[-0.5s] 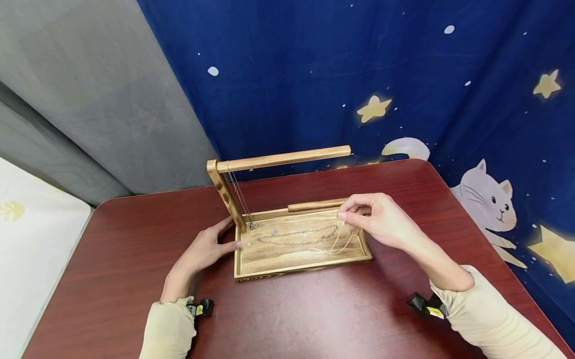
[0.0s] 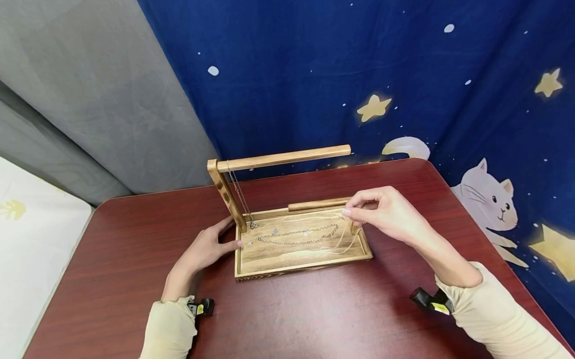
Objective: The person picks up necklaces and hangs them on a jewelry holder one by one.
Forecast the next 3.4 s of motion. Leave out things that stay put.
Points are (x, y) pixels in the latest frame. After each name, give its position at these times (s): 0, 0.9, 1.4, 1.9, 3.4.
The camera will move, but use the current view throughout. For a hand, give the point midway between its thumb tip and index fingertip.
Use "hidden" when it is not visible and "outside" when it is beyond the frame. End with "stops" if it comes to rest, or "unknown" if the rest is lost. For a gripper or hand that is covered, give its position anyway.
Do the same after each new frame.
thin pale gold necklace: (347, 235) (356, 228) (361, 221) (374, 208) (379, 178)
right hand: (340, 215) (352, 199) (365, 193) (379, 182) (387, 144)

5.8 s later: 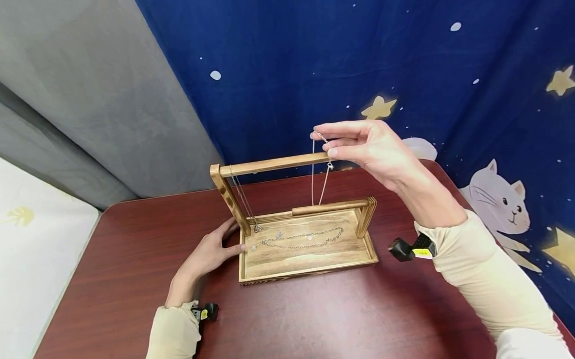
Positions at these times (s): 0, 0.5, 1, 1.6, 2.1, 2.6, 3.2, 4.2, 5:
thin pale gold necklace: hidden (307, 173) (291, 181) (278, 188) (269, 196) (265, 199) (256, 198) stops

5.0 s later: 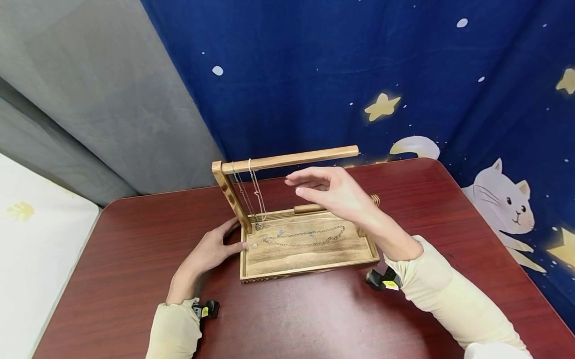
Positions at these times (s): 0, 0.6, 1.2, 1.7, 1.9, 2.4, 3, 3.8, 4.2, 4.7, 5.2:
right hand: (285, 186) (296, 192) (304, 199) (310, 211) (314, 217) (319, 223) (319, 230) (322, 235) stops

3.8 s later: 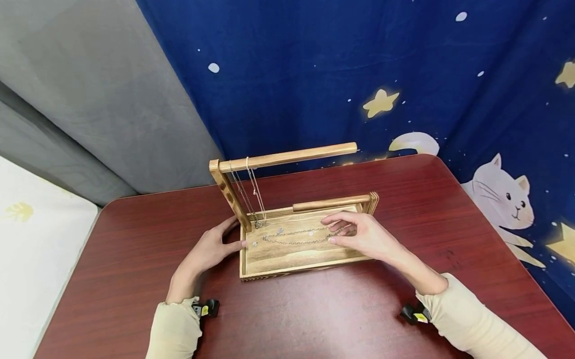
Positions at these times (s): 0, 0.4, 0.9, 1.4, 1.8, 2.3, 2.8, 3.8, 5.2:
right hand: (321, 233) (321, 232) (321, 233) (320, 235) (318, 236) (317, 236) (317, 235) (318, 243) (318, 245)

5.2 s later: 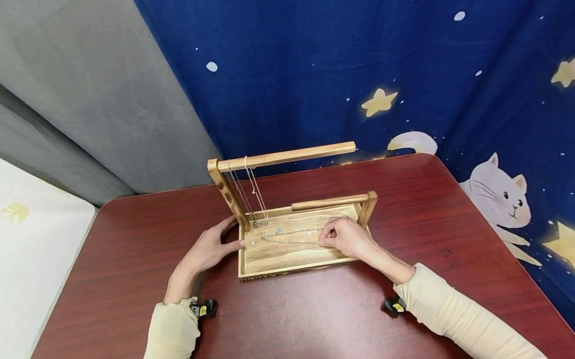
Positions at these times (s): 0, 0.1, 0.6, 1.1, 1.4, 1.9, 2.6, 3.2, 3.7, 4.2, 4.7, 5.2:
silver link necklace with charms: (299, 237) (299, 238) (300, 236) (301, 236) (301, 235) (302, 235) (303, 235) (309, 236) (326, 234) (336, 223) (350, 214) (361, 206)
right hand: (316, 244) (317, 244) (317, 238) (316, 232) (316, 228) (315, 228) (314, 231) (316, 222) (327, 214) (336, 201) (351, 193) (367, 186)

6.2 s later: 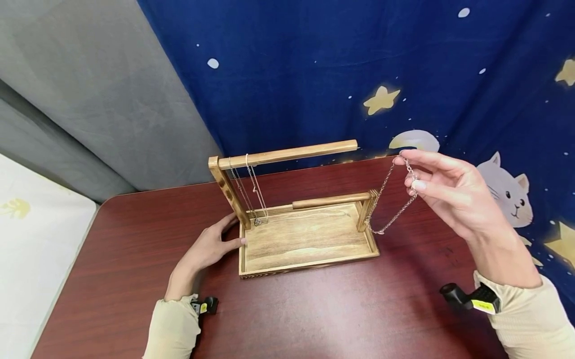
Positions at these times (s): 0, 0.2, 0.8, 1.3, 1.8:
silver link necklace with charms: (394, 196) (397, 195) (396, 174) (388, 171) (379, 167)
right hand: (403, 170) (408, 166) (408, 147) (398, 143) (386, 136)

